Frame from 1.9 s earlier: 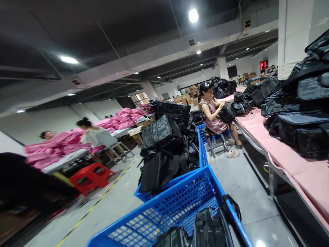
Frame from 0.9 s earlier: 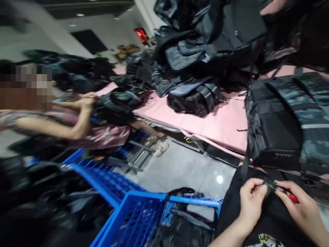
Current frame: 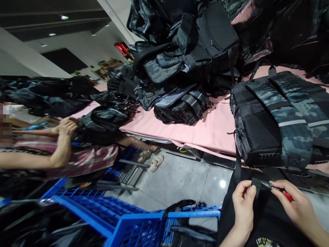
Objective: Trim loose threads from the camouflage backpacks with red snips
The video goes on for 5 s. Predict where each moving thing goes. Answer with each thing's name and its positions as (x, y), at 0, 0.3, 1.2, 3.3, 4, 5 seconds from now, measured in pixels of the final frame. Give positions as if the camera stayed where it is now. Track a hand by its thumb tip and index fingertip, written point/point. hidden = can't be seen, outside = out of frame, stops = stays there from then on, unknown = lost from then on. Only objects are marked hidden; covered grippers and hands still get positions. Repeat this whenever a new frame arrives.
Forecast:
red thread snips: (281, 191) (281, 195) (289, 192) (309, 169) hidden (282, 179)
camouflage backpack: (278, 120) (279, 121) (278, 119) (238, 135) (232, 135) (240, 135)
left hand: (253, 186)/(253, 187) (255, 188)/(254, 189) (256, 187)/(257, 194) (192, 170)/(194, 160) (271, 148)/(276, 144) (265, 154)/(269, 159)
right hand: (275, 192)/(273, 188) (274, 195)/(271, 190) (280, 191)/(277, 182) (303, 160)/(300, 156) unknown

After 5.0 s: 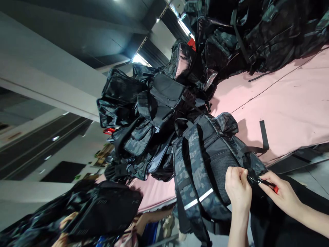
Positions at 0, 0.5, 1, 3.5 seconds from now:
camouflage backpack: (212, 168) (212, 168) (211, 172) (202, 174)
left hand: (241, 172)/(245, 175) (241, 172)/(245, 176) (234, 167)/(240, 170) (211, 218)/(219, 215)

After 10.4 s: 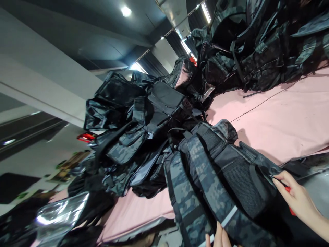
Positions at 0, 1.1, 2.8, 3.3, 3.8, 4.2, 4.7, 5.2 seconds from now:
red thread snips: (285, 187) hidden hidden hidden hidden (208, 159) (209, 167) (210, 168)
camouflage backpack: (218, 185) (200, 204) (213, 184) (224, 182) (230, 189) (235, 177) (233, 179) (233, 184)

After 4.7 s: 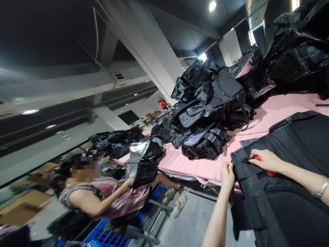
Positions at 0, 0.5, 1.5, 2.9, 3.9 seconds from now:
red thread snips: (257, 158) (257, 160) (277, 178) (274, 198) (274, 196)
camouflage backpack: (285, 182) (285, 185) (291, 188) (286, 186) (293, 185)
left hand: (230, 164)/(232, 168) (231, 175)/(234, 179) (251, 195)/(253, 194) (250, 198)/(254, 202) (230, 211)/(229, 212)
right hand: (251, 160)/(253, 160) (252, 159)/(253, 160) (270, 179)/(272, 178) (272, 198)/(272, 197) (272, 197)/(272, 198)

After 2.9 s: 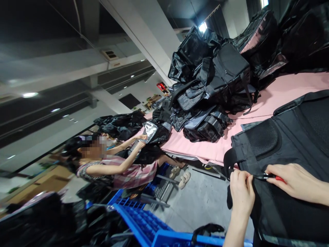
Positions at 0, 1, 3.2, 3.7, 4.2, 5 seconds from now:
red thread snips: (271, 178) (271, 176) hidden (259, 173) (280, 154) (294, 145)
camouflage backpack: (285, 168) (293, 167) (264, 153) (266, 151) (269, 148) (269, 151)
left hand: (247, 177)/(251, 181) (228, 188)/(226, 189) (219, 175)/(222, 188) (219, 175)/(222, 188) (216, 177)/(221, 190) (237, 148)/(241, 147)

